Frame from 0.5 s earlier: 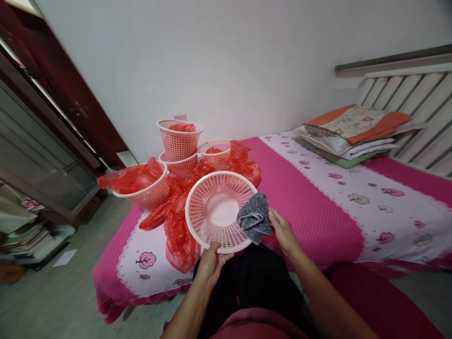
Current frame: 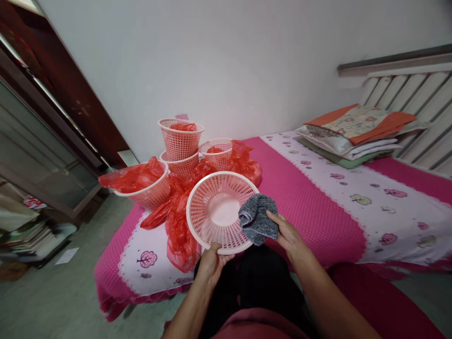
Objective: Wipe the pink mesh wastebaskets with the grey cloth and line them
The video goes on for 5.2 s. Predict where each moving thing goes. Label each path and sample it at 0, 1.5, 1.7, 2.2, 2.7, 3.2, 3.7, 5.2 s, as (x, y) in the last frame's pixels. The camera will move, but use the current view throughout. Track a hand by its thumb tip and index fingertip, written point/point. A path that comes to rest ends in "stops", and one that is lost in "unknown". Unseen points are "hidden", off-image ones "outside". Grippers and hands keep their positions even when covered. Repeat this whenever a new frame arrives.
pink mesh wastebasket: (223, 212) (223, 213) (225, 211) (221, 209) (222, 210) (219, 209) (218, 209) (230, 201)
grey cloth: (258, 218) (259, 218) (260, 219) (255, 222) (263, 224) (297, 205) hidden (263, 226)
left hand: (222, 242)/(223, 236) (223, 243)/(223, 235) (223, 242)/(223, 235) (222, 239)/(224, 232) (221, 240)/(222, 234) (219, 239)/(218, 234) (218, 239)/(218, 234) (216, 223)/(213, 228)
right hand: (263, 212)/(262, 209) (274, 200)/(273, 198) (269, 212)/(268, 208) (265, 223)/(263, 220) (276, 218)/(273, 215) (301, 205)/(305, 200) unknown

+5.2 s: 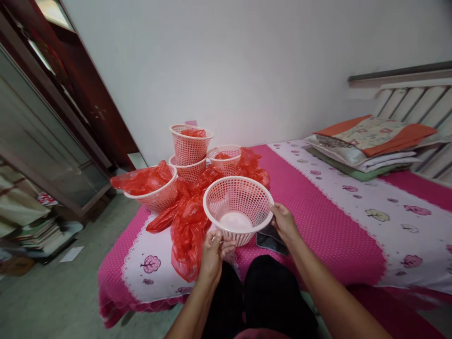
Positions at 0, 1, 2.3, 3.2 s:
red plastic bag: (189, 240) (189, 238) (196, 267) (195, 280)
left hand: (224, 231)/(220, 236) (184, 248)/(178, 243) (156, 294)/(154, 288) (164, 278)/(163, 272)
right hand: (266, 204)/(267, 204) (252, 260)/(254, 263) (231, 267)/(226, 258) (218, 270)/(217, 270)

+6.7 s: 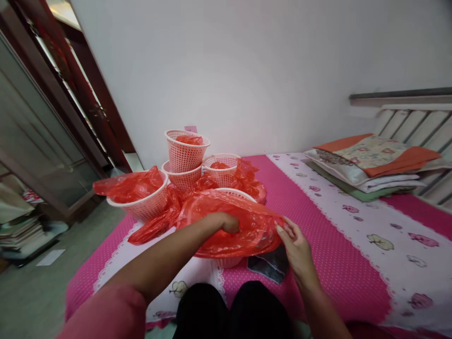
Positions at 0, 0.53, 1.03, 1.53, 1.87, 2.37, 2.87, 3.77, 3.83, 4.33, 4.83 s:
pink mesh wastebasket: (230, 229) (230, 229) (230, 229) (225, 247) (224, 247) (227, 249) stops
red plastic bag: (232, 226) (226, 222) (227, 223) (229, 244) (227, 246) (226, 247) (228, 243) (228, 232) stops
left hand: (245, 232)/(242, 229) (192, 281)/(197, 266) (196, 271)/(195, 265) (200, 262)/(193, 261) (176, 255)/(175, 255) (172, 223)/(176, 223) (212, 212)/(215, 214) (216, 214)/(212, 196) (216, 214)/(212, 197) (218, 214)/(214, 198) (211, 210)/(208, 201)
right hand: (277, 224)/(281, 217) (240, 261)/(233, 243) (245, 256)/(235, 248) (244, 286)/(230, 281) (260, 280)/(251, 264) (238, 258)/(227, 251) unknown

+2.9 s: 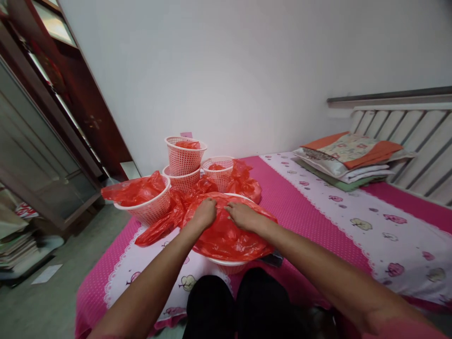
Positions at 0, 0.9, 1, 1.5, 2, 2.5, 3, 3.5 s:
left hand: (214, 207)/(216, 208) (217, 209)/(213, 194) (217, 209)/(213, 194) (220, 209)/(215, 195) (213, 206)/(209, 199) (195, 252)/(191, 240) (213, 262)/(212, 247) (217, 259)/(213, 255)

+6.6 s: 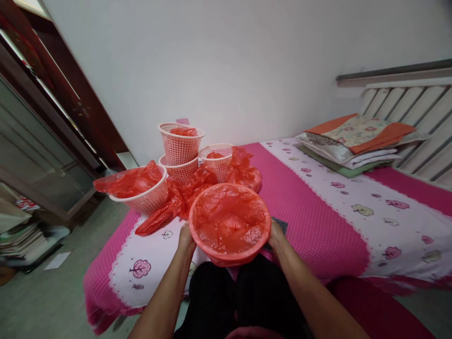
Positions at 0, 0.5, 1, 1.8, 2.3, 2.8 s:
right hand: (257, 213)/(257, 217) (267, 242)/(261, 244) (255, 250)/(254, 248) (255, 245)/(256, 245) (260, 215)/(259, 217) (270, 214)/(270, 213)

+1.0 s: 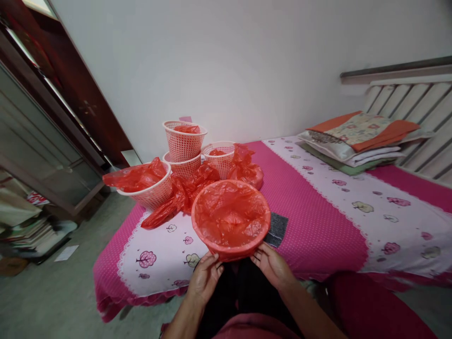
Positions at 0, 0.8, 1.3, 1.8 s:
left hand: (221, 257)/(217, 252) (211, 246)/(208, 245) unknown
right hand: (256, 242)/(255, 242) (256, 239)/(257, 239) (261, 210)/(260, 212) (271, 209)/(271, 208)

